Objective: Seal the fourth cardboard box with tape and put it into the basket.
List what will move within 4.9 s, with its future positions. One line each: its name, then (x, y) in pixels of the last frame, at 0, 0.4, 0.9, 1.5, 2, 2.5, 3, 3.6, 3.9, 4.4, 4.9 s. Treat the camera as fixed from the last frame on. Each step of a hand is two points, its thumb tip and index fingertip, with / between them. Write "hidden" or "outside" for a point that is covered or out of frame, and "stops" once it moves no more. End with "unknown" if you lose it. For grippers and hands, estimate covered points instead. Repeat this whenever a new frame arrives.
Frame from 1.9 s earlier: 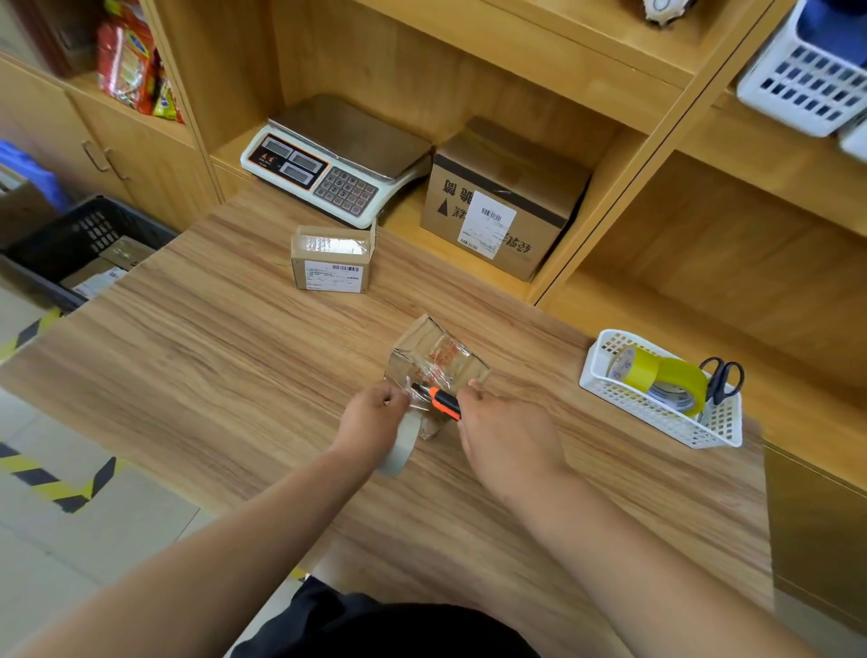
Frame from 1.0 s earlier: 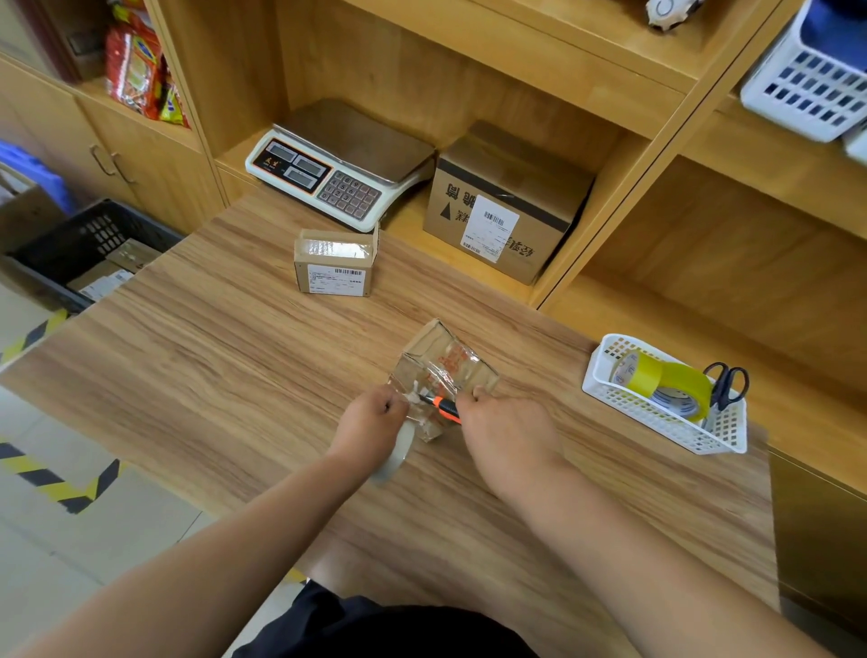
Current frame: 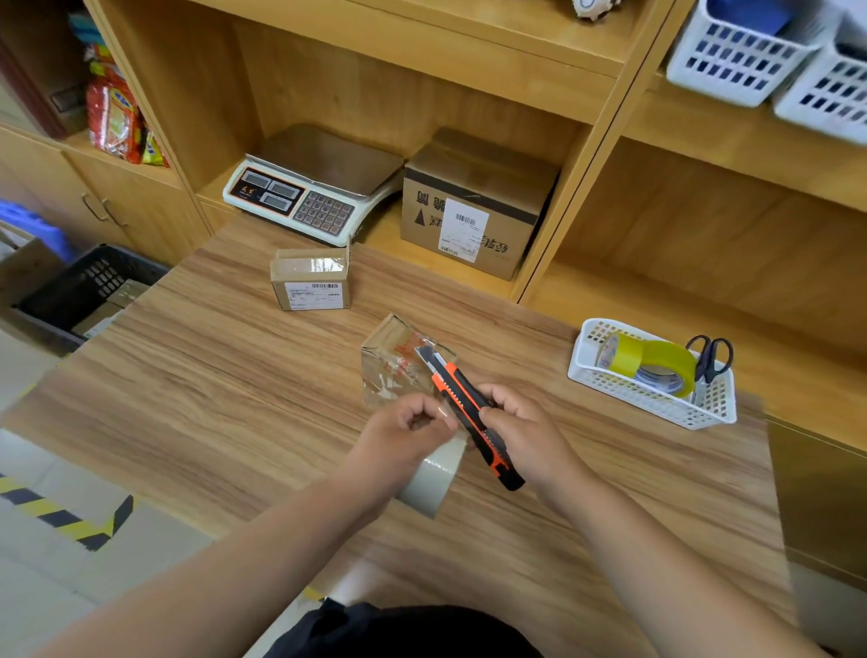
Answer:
taped cardboard box with shipping label: (401, 366) (401, 366) (401, 366) (401, 366) (401, 366) (401, 366) (401, 366) (404, 374) (407, 378) (410, 381) (405, 389)
roll of clear packing tape: (429, 473) (465, 483) (502, 492) (535, 470) (553, 440) (562, 439) (575, 443) stops
orange and black utility knife: (471, 415) (505, 432) (541, 446) (576, 452) (588, 458) (591, 459) (598, 462) stops
left hand: (460, 420)/(453, 428) (505, 431)/(483, 446) (547, 451)/(531, 453) (543, 457)/(544, 409) (569, 443)/(581, 415) (559, 442)/(575, 413) (496, 378)/(501, 350) (397, 363)/(395, 295) (397, 371)/(400, 300) (404, 379)/(405, 312) (411, 354)/(409, 338)
right hand: (478, 413)/(453, 402) (511, 418)/(488, 398) (544, 444)/(536, 417) (578, 455)/(578, 437) (597, 461)/(595, 451) (616, 460)/(613, 447) (531, 394)/(522, 377) (396, 362)/(453, 330) (386, 373)/(451, 336) (390, 367)/(434, 348) (410, 353)/(431, 362)

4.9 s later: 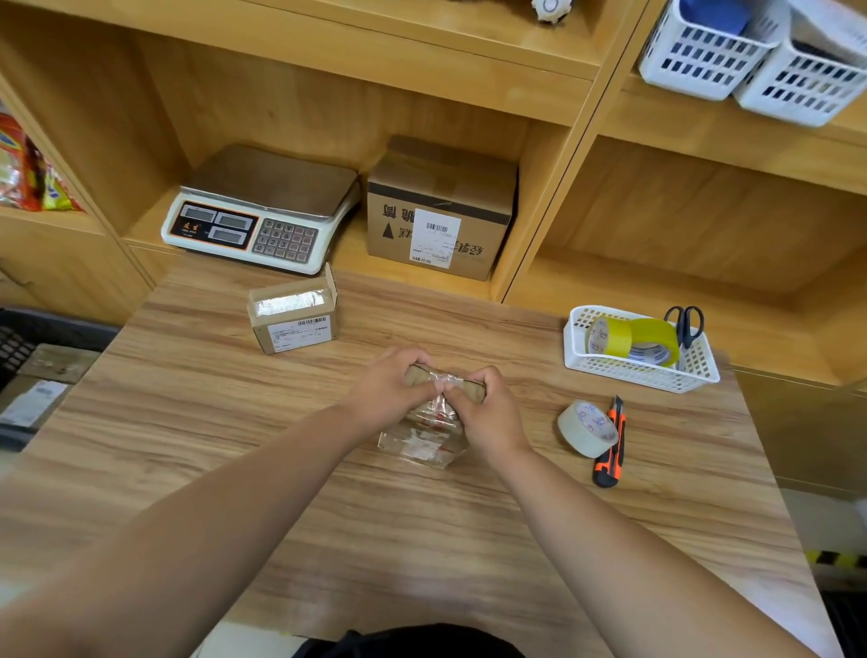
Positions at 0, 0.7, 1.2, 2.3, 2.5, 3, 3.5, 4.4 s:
taped cardboard box with shipping label: (432, 417) (433, 419) (434, 425) (426, 417) (425, 417) (425, 421) (424, 421) (422, 431)
left hand: (444, 382)/(437, 366) (430, 362)/(437, 375) (445, 386)/(436, 386) (421, 467)/(402, 403) (429, 467)/(408, 400) (423, 443)/(405, 372) (430, 424)/(419, 335) (416, 344)/(419, 349)
right hand: (442, 382)/(463, 387) (420, 410)/(453, 391) (473, 372)/(456, 392) (415, 473)/(445, 418) (403, 470)/(451, 412) (415, 457)/(467, 392) (414, 446)/(458, 360) (427, 352)/(449, 355)

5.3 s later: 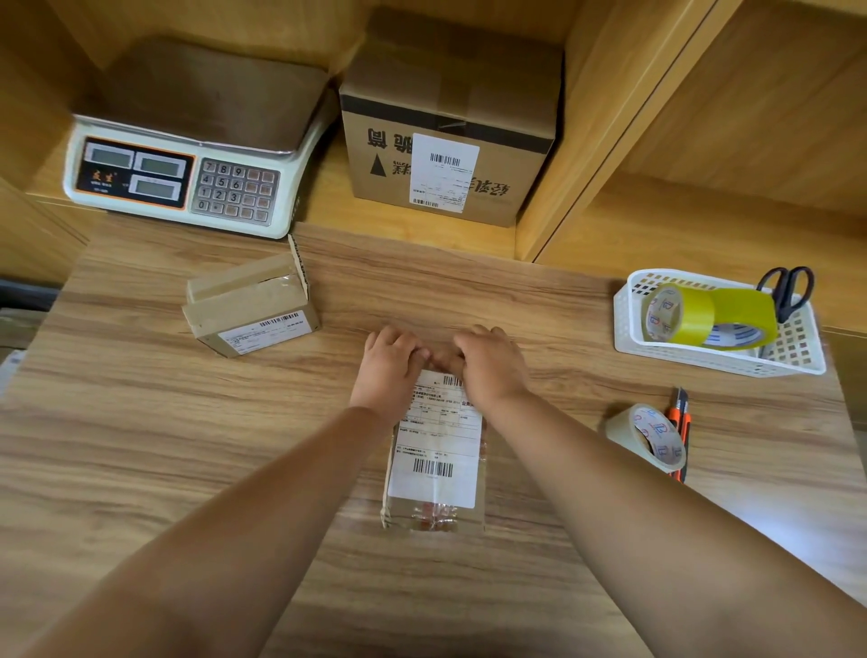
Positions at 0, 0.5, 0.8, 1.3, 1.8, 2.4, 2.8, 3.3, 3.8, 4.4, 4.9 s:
taped cardboard box with shipping label: (436, 441) (436, 443) (433, 444) (437, 448) (446, 481) (459, 523) (456, 533) (451, 551) (452, 548) (446, 540) (456, 546)
left hand: (422, 348)/(420, 352) (440, 357)/(424, 354) (437, 355)/(421, 349) (437, 363)/(421, 358) (456, 380)/(443, 382) (454, 517)/(447, 440) (457, 519)/(449, 465) (454, 498)/(437, 497) (439, 485)/(439, 498) (429, 481)/(435, 484) (451, 491)/(440, 491)
right hand: (433, 350)/(459, 364) (446, 365)/(455, 365) (433, 414)/(455, 340) (433, 465)/(497, 403) (500, 413)/(514, 379) (455, 552)/(484, 434) (450, 514)/(483, 476) (455, 514)/(495, 511) (479, 495)/(483, 504) (415, 555)/(479, 446) (479, 545)/(466, 485)

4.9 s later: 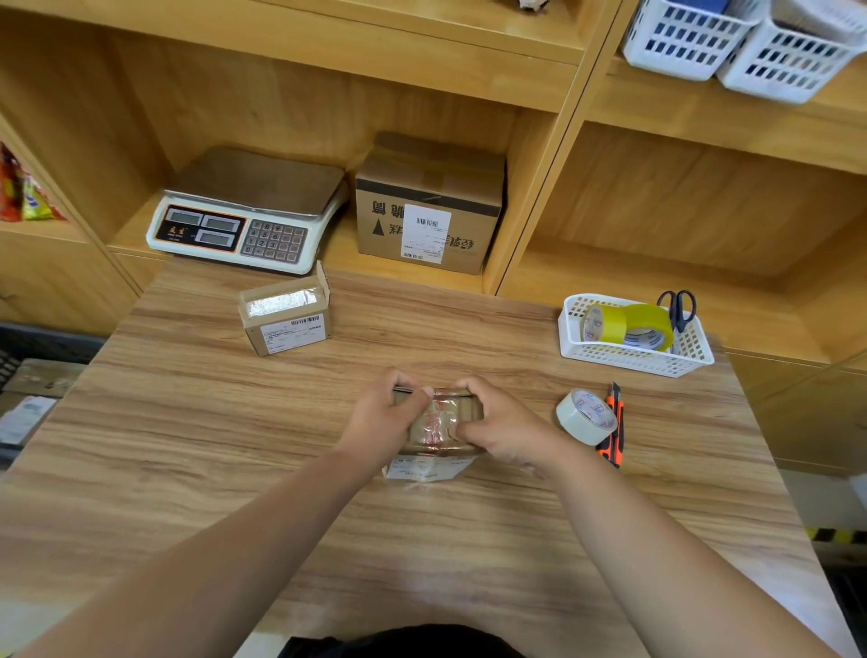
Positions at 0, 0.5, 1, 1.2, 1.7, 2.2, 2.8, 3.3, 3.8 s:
taped cardboard box with shipping label: (435, 431) (431, 417) (429, 414) (432, 412) (429, 411) (432, 407) (428, 407) stops
left hand: (431, 388)/(424, 391) (431, 461)/(422, 456) (430, 458)/(404, 394) (429, 456)/(410, 393) (422, 431)/(408, 403) (437, 437)/(423, 346) (440, 404)/(435, 337) (434, 367)/(434, 345) (430, 347)/(431, 352)
right hand: (451, 430)/(441, 394) (459, 465)/(457, 456) (434, 462)/(449, 422) (424, 468)/(458, 380) (428, 415)/(448, 369) (426, 446)/(449, 363) (424, 422)/(465, 340) (427, 379)/(447, 353) (439, 348)/(454, 357)

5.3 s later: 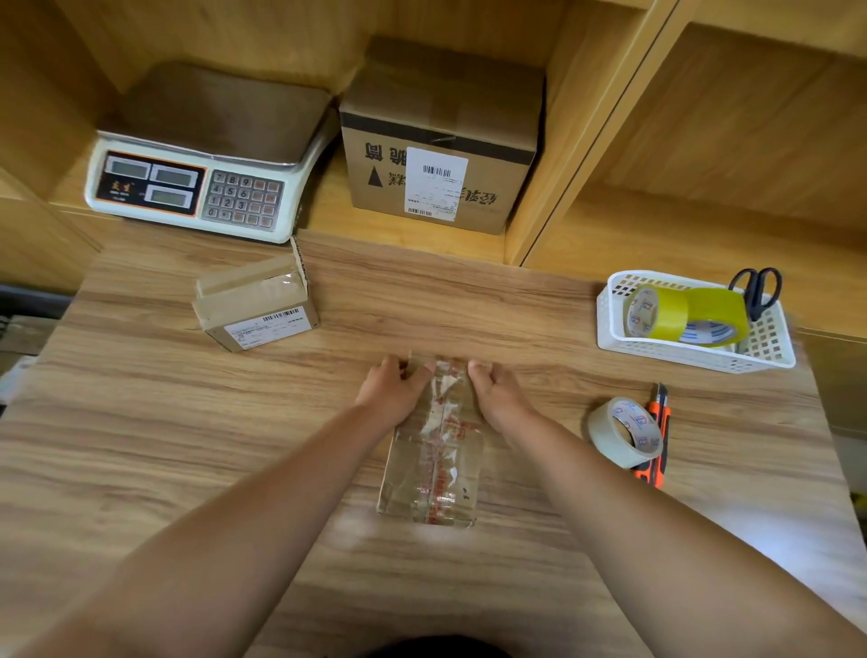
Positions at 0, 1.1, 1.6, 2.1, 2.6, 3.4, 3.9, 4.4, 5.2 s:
taped cardboard box with shipping label: (435, 440) (440, 458) (435, 460) (464, 450) (458, 448) (458, 441) (459, 451) (473, 486) (454, 464)
left hand: (429, 359)/(403, 367) (433, 456)/(404, 388) (422, 448)/(403, 387) (379, 472)/(400, 456) (406, 482)/(412, 443) (405, 479)/(408, 490) (391, 476)/(404, 483) (388, 536)/(401, 516) (394, 518)/(375, 452)
right hand: (471, 358)/(483, 365) (433, 450)/(463, 420) (461, 425)/(467, 436) (422, 533)/(391, 485) (446, 488)/(446, 426) (506, 426)/(522, 379) (518, 450)/(520, 430) (538, 444)/(529, 436) (539, 487)/(524, 420)

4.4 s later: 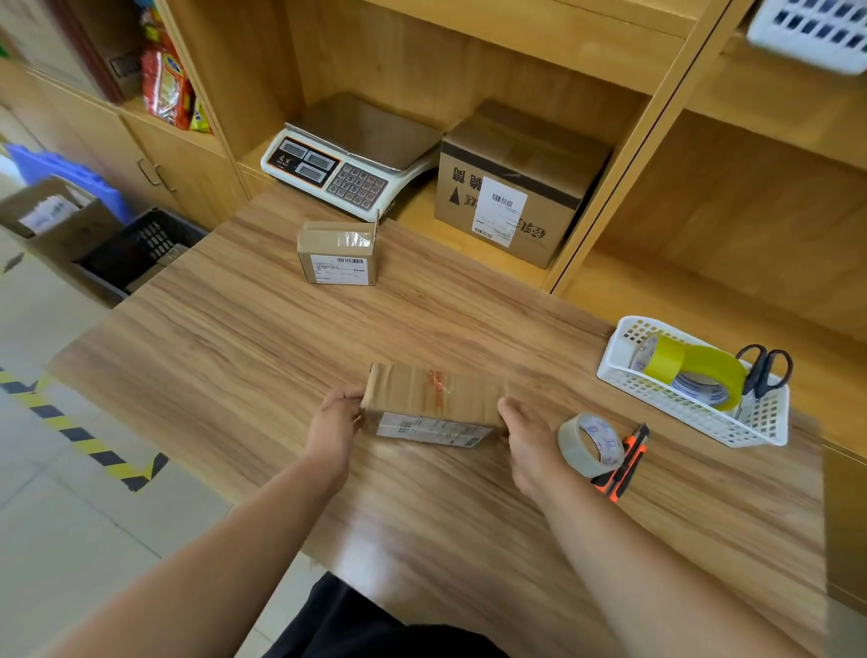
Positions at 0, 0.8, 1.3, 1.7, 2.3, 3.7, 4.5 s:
taped cardboard box with shipping label: (433, 404) (427, 390) (417, 386) (418, 387) (420, 391) (301, 409) outside
left hand: (359, 407)/(372, 393) (368, 405)/(373, 354) (414, 417)/(423, 366) (403, 419)/(418, 371) (367, 414)/(358, 363) (182, 420)/(226, 426) outside
right hand: (497, 398)/(495, 397) (487, 437)/(496, 386) (448, 424)/(443, 368) (424, 429)/(434, 377) (449, 421)/(475, 382) (389, 378)/(378, 391) outside

